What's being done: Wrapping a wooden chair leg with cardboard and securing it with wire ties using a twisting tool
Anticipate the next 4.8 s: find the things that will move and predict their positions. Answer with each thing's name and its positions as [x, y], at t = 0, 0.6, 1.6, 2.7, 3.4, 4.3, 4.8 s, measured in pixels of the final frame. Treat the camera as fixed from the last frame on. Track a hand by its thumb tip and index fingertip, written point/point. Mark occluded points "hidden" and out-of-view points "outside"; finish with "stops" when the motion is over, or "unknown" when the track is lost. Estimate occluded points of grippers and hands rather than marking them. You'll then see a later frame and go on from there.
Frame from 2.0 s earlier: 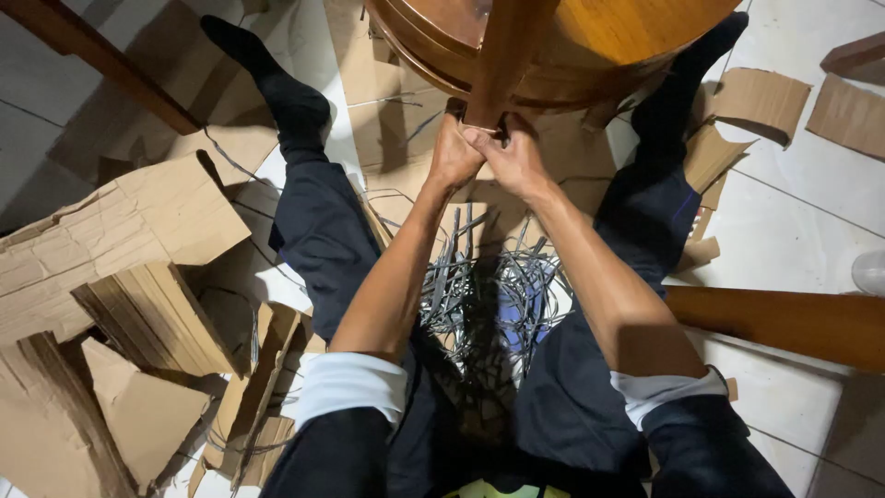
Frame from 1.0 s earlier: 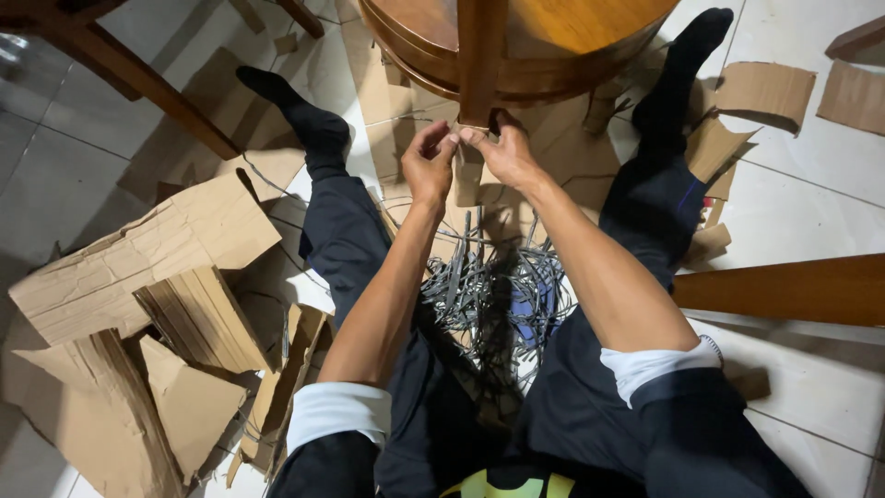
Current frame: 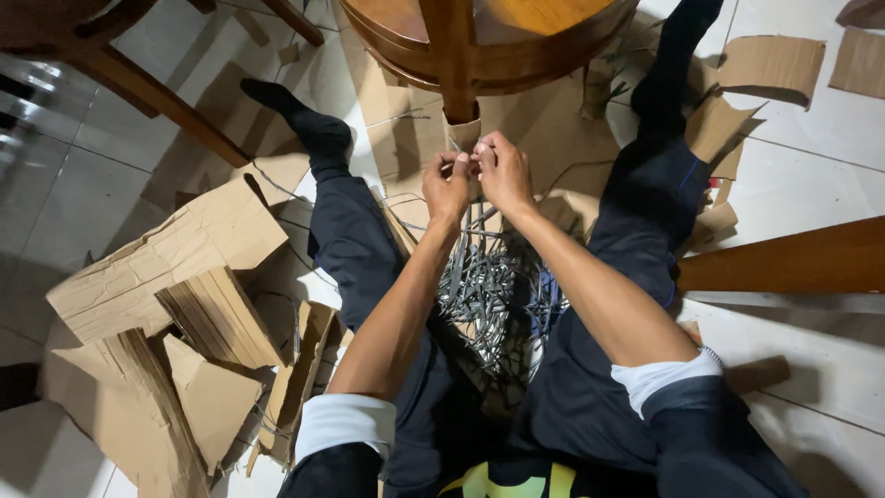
brown cardboard sleeve: [462, 138] [462, 138] [462, 138] [462, 138] [462, 138] [438, 147] [438, 144]
thin grey tie strip: [463, 155] [461, 155] [457, 158] [460, 143] [466, 156] [448, 147] [445, 144]
left hand: [464, 156]/[462, 157] [461, 156]/[460, 160] [455, 169]/[455, 169] [410, 135]/[415, 139] [451, 145]/[447, 149] [435, 134]/[428, 139] [439, 143]/[431, 123]
right hand: [483, 145]/[477, 149] [462, 146]/[462, 150] [453, 150]/[472, 144] [494, 154]/[491, 154] [475, 188]/[473, 188] [447, 139]/[481, 124] [442, 137]/[472, 141]

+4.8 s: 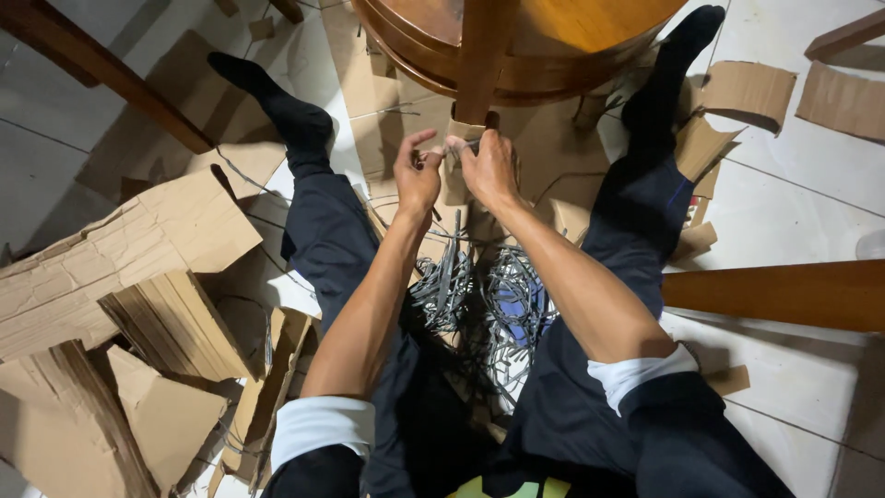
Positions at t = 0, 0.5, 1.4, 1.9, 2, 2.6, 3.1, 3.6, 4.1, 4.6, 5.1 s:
brown cardboard sleeve: [459, 160] [462, 165] [465, 158] [471, 147] [470, 142] [471, 139] [470, 138] [469, 154] [468, 161] [472, 148] [472, 148]
thin grey tie strip: [445, 149] [460, 155] [480, 142] [557, 185] [552, 192] [489, 126] [446, 116] [438, 121] [451, 144] [486, 137] [492, 132]
left hand: [438, 148]/[431, 126] [445, 164]/[448, 141] [454, 156]/[440, 137] [486, 152]/[450, 129] [485, 148]/[441, 127] [479, 149]/[455, 129] [467, 145]/[438, 120] [475, 157]/[410, 105] [455, 149]/[454, 158] [478, 151]/[481, 157] [492, 150]/[488, 153]
right hand: [445, 143]/[475, 149] [453, 141]/[479, 152] [515, 134]/[512, 136] [593, 199]/[602, 193] [564, 194]/[561, 195] [494, 140]/[488, 158] [456, 138]/[502, 160] [460, 143]/[485, 159] [457, 143]/[483, 161] [484, 141]/[494, 154] [505, 142]/[502, 149]

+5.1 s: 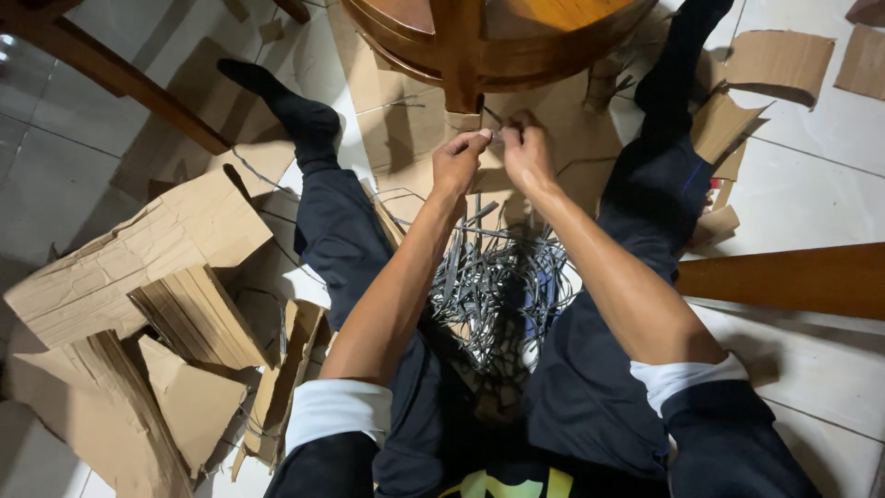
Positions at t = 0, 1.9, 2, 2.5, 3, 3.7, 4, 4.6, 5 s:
thin grey tie strip: [491, 118] [456, 121] [463, 114] [422, 95] [469, 138] [494, 117] [495, 124] [487, 127] [484, 118]
left hand: [491, 136]/[488, 139] [448, 106]/[447, 121] [453, 104]/[452, 116] [455, 102]/[454, 111] [446, 123]/[448, 134] [429, 110]/[423, 110] [437, 76]/[428, 66] [423, 81]/[418, 64] [404, 126]/[410, 127]
right hand: [503, 127]/[501, 134] [562, 84]/[558, 83] [554, 73]/[549, 71] [543, 97]/[544, 90] [504, 139]/[503, 129] [525, 131]/[517, 138] [532, 89]/[530, 87] [526, 99]/[529, 85] [510, 123]/[501, 127]

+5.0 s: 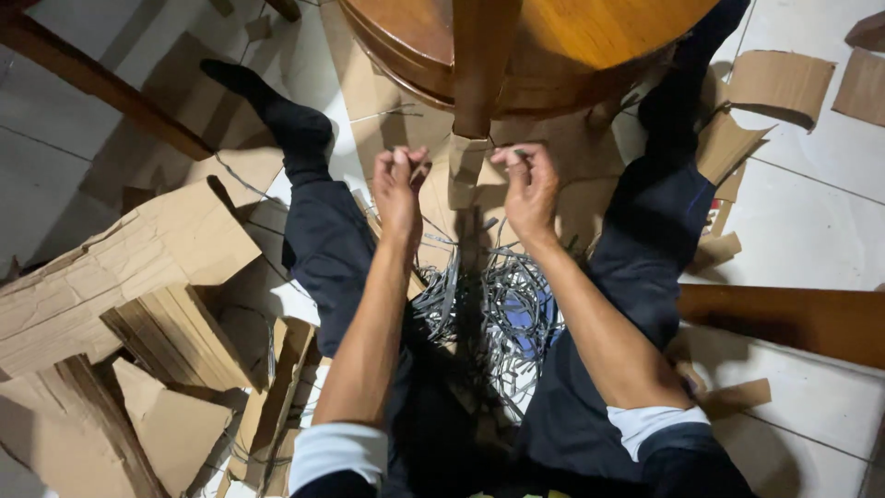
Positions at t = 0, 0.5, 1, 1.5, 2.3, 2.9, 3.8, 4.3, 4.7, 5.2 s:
thin grey tie strip: [484, 147] [460, 166] [484, 145] [488, 143] [461, 162] [463, 178] [496, 152] [512, 165] [497, 196] [475, 240]
left hand: [398, 150]/[404, 151] [455, 183]/[458, 182] [437, 180]/[443, 179] [416, 176]/[420, 173] [437, 186]/[442, 186] [470, 197]/[475, 196] [459, 154]/[439, 149] [456, 154]/[441, 152] [456, 182]/[435, 174] [472, 220]/[473, 217]
right hand: [512, 154]/[503, 158] [472, 167]/[469, 168] [510, 164]/[504, 166] [516, 159]/[513, 158] [491, 164]/[484, 170] [466, 173]/[466, 170] [547, 160]/[548, 157] [615, 163]/[614, 161] [657, 214]/[663, 212] [489, 237]/[488, 227]

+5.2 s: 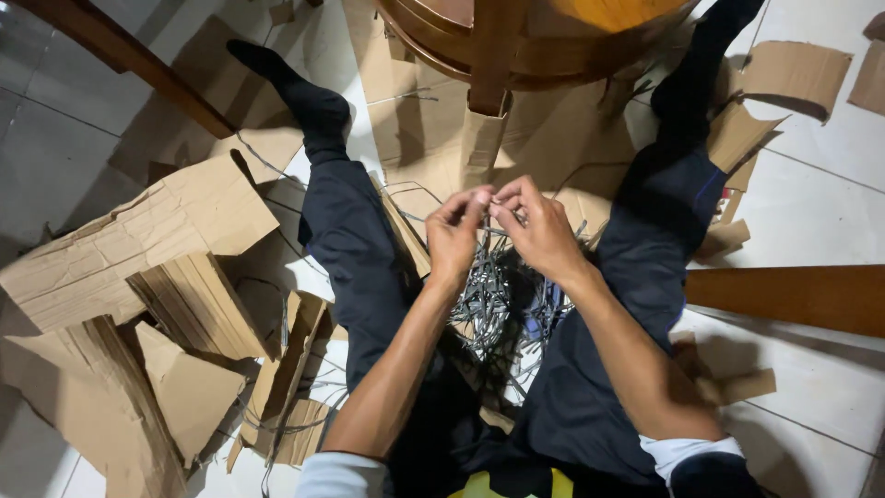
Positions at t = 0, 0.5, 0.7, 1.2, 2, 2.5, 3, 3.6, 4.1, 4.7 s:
thin grey tie strip: [487, 210] [488, 134] [475, 137] [469, 138] [460, 138] [467, 155] [459, 160] [459, 163] [494, 148] [487, 157]
left hand: [485, 191]/[486, 188] [379, 120]/[392, 121] [406, 87]/[420, 91] [462, 72]/[471, 77] [427, 120]/[438, 125] [440, 155]/[422, 142] [464, 182]/[462, 174] [423, 155]/[418, 144] [459, 144]/[463, 132] [481, 146]/[474, 157]
right hand: [501, 208]/[500, 198] [568, 112]/[577, 128] [559, 77]/[569, 88] [544, 96]/[549, 98] [469, 148]/[471, 135] [484, 145]/[482, 151] [473, 146]/[469, 147] [475, 151]/[467, 149] [478, 148]/[474, 149] [482, 147]/[489, 154]

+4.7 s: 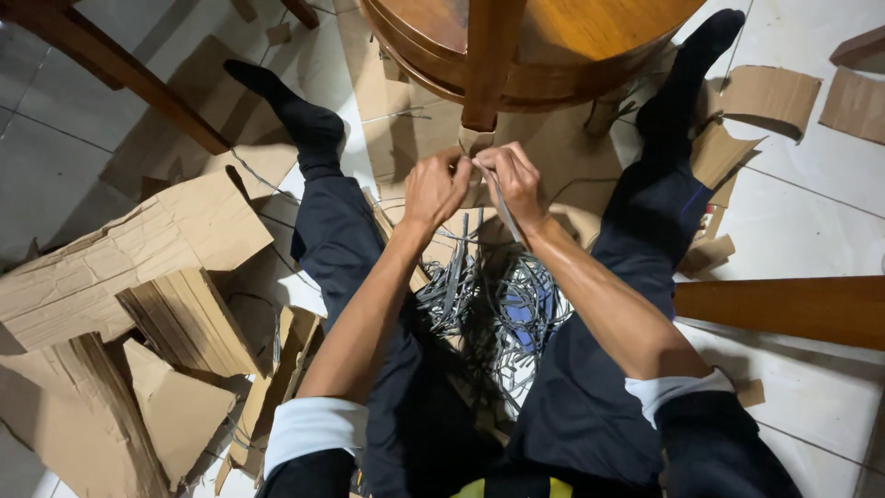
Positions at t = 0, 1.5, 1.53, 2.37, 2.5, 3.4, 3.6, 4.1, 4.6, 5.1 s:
thin grey tie strip: [481, 172] [475, 151] [475, 150] [476, 150] [476, 148] [470, 156] [475, 141] [484, 156] [486, 153] [480, 160]
left hand: [474, 160]/[468, 171] [429, 150]/[432, 153] [429, 150]/[433, 152] [430, 144]/[432, 147] [430, 145]/[432, 148] [475, 168]/[479, 165] [469, 148]/[469, 150] [472, 158]/[474, 152] [481, 147]/[471, 153] [476, 149]/[477, 149]
right hand: [476, 162]/[483, 168] [500, 157]/[498, 148] [499, 155]/[499, 147] [500, 149]/[501, 147] [502, 147]/[501, 147] [479, 157]/[467, 151] [486, 156]/[475, 152] [484, 158]/[481, 156] [485, 148]/[490, 153] [481, 158]/[490, 163]

